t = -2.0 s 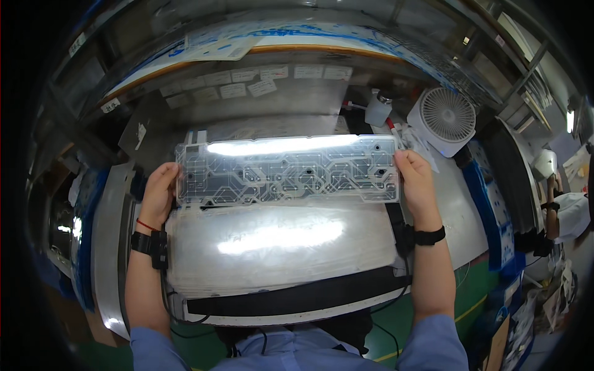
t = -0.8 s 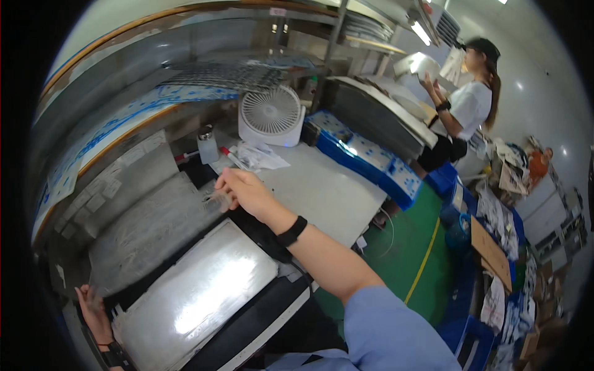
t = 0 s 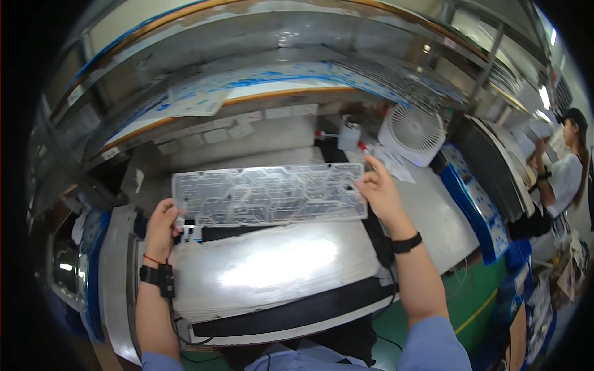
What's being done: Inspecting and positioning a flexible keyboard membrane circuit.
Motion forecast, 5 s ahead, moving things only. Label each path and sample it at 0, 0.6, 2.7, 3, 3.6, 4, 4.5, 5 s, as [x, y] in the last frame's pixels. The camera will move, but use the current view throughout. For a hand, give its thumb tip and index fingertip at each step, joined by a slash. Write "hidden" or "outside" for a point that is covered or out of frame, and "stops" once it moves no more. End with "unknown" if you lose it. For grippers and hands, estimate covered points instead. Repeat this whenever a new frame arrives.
clear keyboard membrane circuit: [269, 195] [264, 195] [258, 167] [258, 167] [258, 167] hidden hidden hidden
clear keyboard membrane circuit: [277, 267] [277, 267] [282, 213] [276, 213] [268, 200] [265, 198] [262, 199] [268, 196]
right hand: [358, 185]/[363, 161] [360, 184]/[361, 160] [347, 186]/[344, 183] [347, 185]/[343, 181] [351, 178]/[348, 183] [361, 177]/[357, 181] stops

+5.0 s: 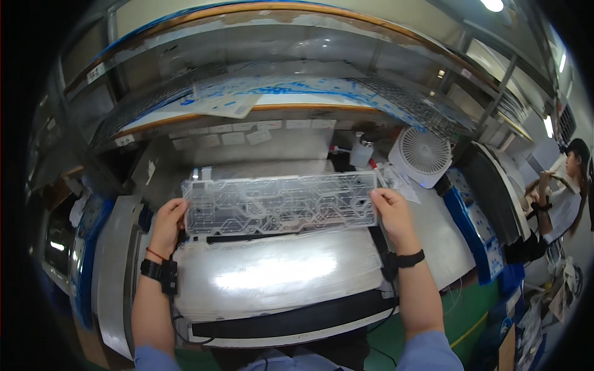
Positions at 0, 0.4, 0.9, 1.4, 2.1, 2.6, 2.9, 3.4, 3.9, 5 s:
clear keyboard membrane circuit: [281, 203] [284, 205] [279, 196] [273, 204] [274, 203] [258, 184] stops
clear keyboard membrane circuit: [278, 271] [278, 271] [278, 271] [278, 271] [278, 271] [278, 271] [278, 271] [274, 247] [275, 218] [276, 204]
left hand: [182, 204]/[188, 204] [179, 204]/[186, 205] [169, 199]/[177, 202] [183, 204]/[187, 194] [185, 207]/[187, 198] [173, 198]/[176, 191] [176, 199]/[182, 195] [173, 198]/[186, 200] [189, 207]/[195, 208] [183, 201]/[190, 201]
right hand: [374, 194]/[369, 195] [366, 194]/[362, 196] [372, 192]/[363, 194] [371, 198]/[372, 177] [372, 198]/[370, 191] [369, 198]/[365, 192] [353, 222]/[349, 217] [358, 215]/[357, 213] [364, 203]/[362, 201] [375, 193]/[370, 198]

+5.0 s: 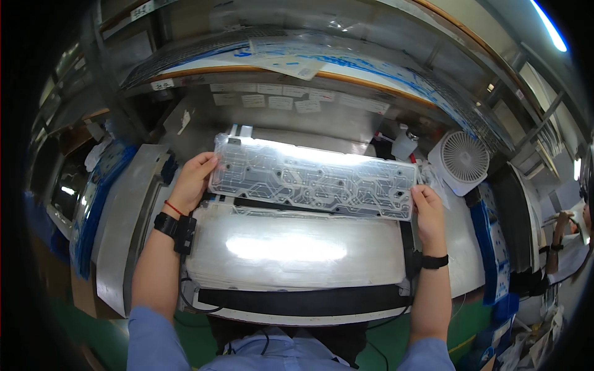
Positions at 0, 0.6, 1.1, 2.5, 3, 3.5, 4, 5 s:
clear keyboard membrane circuit: [313, 178] [320, 172] [316, 177] [303, 163] [301, 153] [301, 153] [301, 153] hidden
clear keyboard membrane circuit: [297, 249] [297, 249] [297, 249] [297, 249] [297, 249] [303, 208] [308, 187] [312, 178]
right hand: [414, 189]/[408, 192] [423, 185]/[416, 188] [415, 189]/[418, 176] [420, 186]/[414, 181] [387, 213]/[383, 209] [400, 201]/[399, 201] [410, 189]/[406, 188] [414, 188]/[409, 191]

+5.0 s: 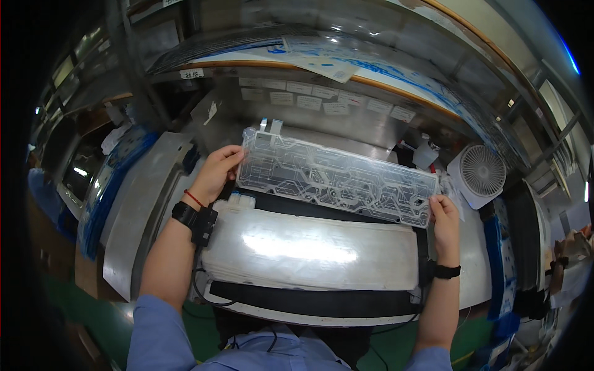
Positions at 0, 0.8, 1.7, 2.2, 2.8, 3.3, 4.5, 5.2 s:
clear keyboard membrane circuit: [336, 180] [343, 182] [340, 182] [341, 180] [337, 174] [331, 153] stops
clear keyboard membrane circuit: [311, 250] [311, 250] [311, 250] [311, 250] [311, 250] [311, 250] [331, 188] [337, 179]
left hand: [242, 152]/[248, 154] [237, 151]/[244, 153] [243, 157]/[248, 148] [243, 156]/[252, 155] [238, 153]/[246, 150] [231, 150]/[238, 148] [242, 155]/[248, 155] [242, 151]/[249, 152]
right hand: [434, 199]/[429, 201] [429, 199]/[424, 201] [433, 200]/[434, 189] [438, 199]/[436, 194] [439, 196]/[434, 189] [405, 225]/[404, 210] [429, 200]/[427, 194] [436, 197]/[430, 201]

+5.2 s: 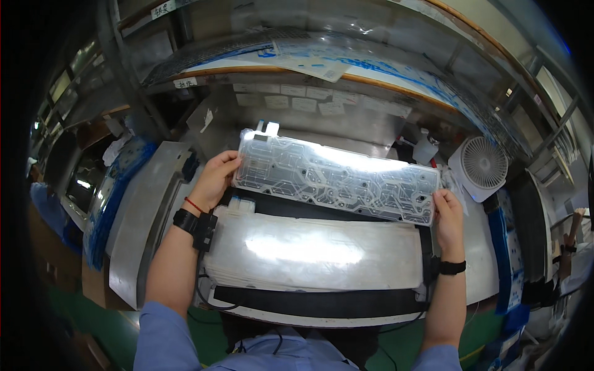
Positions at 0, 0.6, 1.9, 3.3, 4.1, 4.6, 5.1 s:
clear keyboard membrane circuit: [336, 179] [335, 171] [321, 154] stops
left hand: [239, 156]/[246, 157] [224, 148]/[238, 157] [235, 156]/[240, 154] [238, 158]/[246, 160] stops
right hand: [437, 192]/[431, 196] [441, 190]/[436, 193] [401, 234]/[399, 215] [406, 221]/[406, 215] [414, 215]/[416, 214] [418, 210]/[418, 207] [416, 213]/[414, 208]

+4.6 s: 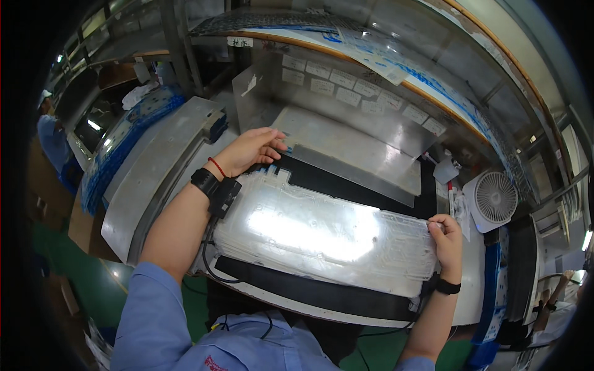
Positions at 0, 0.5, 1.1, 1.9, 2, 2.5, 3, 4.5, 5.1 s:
clear keyboard membrane circuit: [327, 232] [327, 233] [338, 227] [360, 180] [358, 181] [361, 182] [362, 191] [359, 153] [359, 153]
clear keyboard membrane circuit: hidden hidden hidden [328, 240] [328, 240] [328, 240] [328, 240] [336, 229] [350, 206]
left hand: [275, 130]/[284, 139] [274, 131]/[283, 139] [271, 128]/[281, 137] [274, 131]/[278, 136] [272, 131]/[277, 137] [271, 130]/[277, 134] [262, 117]/[275, 128] [273, 131]/[283, 141] [276, 134]/[285, 143]
right hand: [430, 225]/[431, 222] [428, 227]/[427, 222] [433, 221]/[431, 219] [447, 213]/[441, 215] [447, 213]/[441, 216] [451, 212]/[445, 213] [457, 215]/[453, 214] [425, 227]/[424, 226] [439, 219]/[438, 217]

